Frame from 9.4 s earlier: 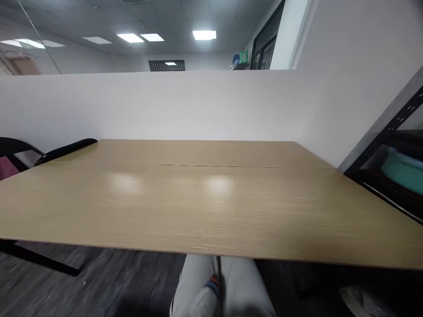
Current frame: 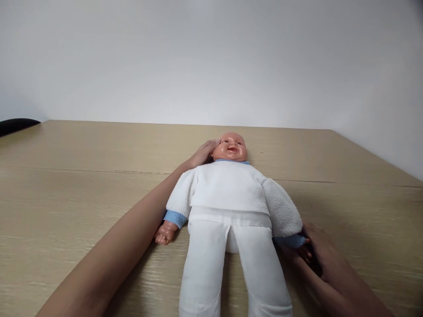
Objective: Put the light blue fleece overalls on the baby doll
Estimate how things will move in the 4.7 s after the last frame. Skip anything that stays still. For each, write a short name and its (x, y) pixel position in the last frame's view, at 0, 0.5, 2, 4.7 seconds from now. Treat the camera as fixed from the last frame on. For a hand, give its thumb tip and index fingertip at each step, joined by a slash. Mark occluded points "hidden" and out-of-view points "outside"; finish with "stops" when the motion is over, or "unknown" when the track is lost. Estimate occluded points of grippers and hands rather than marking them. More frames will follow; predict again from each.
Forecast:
baby doll in white outfit: (229, 208) (228, 209) outside outside
left hand: (220, 140)/(225, 143) (218, 138)/(226, 144) outside/(96, 265) unknown
right hand: (288, 249)/(282, 233) (280, 239)/(280, 235) unknown

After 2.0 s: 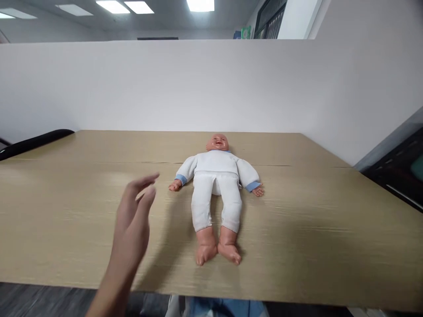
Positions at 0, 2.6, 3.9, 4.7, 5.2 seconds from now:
light blue fleece overalls: (225, 308) outside (224, 197) stops
left hand: (156, 194)/(159, 182) outside (221, 180)/(219, 175) (195, 200)/(202, 198) (195, 188)/(198, 192)
right hand: (281, 306)/(279, 276) outside (238, 206)/(213, 171) (234, 193)/(216, 188) unknown

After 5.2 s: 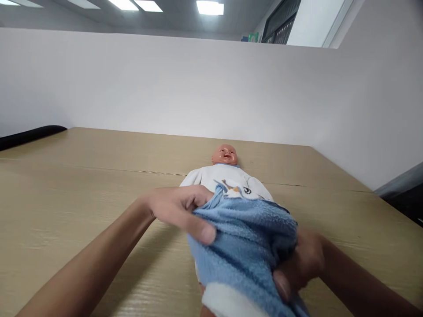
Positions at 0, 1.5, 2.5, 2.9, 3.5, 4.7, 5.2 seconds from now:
light blue fleece overalls: (243, 245) (232, 282) (221, 279) (218, 285) (220, 277) (236, 259) (239, 262)
left hand: (210, 254)/(210, 244) (213, 276)/(213, 258) (207, 274)/(204, 273) (204, 284)/(207, 284) (198, 271)/(192, 252) (201, 240)/(202, 220) (246, 248)/(249, 235)

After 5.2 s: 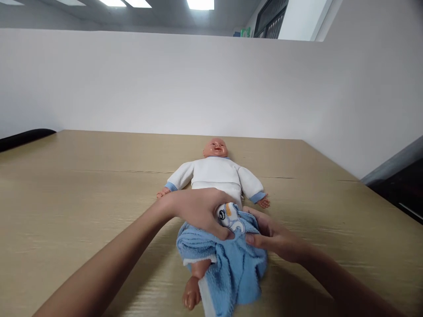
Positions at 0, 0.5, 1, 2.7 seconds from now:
light blue fleece overalls: (226, 252) (226, 249) (232, 246) (234, 241)
left hand: (232, 238)/(235, 225) (233, 257)/(239, 237) (217, 268)/(238, 249) (200, 266)/(231, 247)
right hand: (248, 240)/(233, 221) (252, 247)/(234, 235) unknown

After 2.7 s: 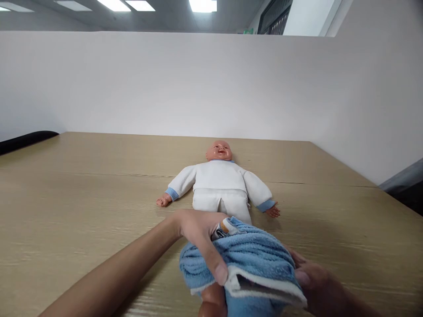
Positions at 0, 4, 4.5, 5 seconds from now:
light blue fleece overalls: (243, 262) (253, 309) (248, 306) (249, 283)
left hand: (203, 299)/(240, 270) (240, 311)/(244, 252) (239, 304)/(244, 247) (240, 303)/(248, 248)

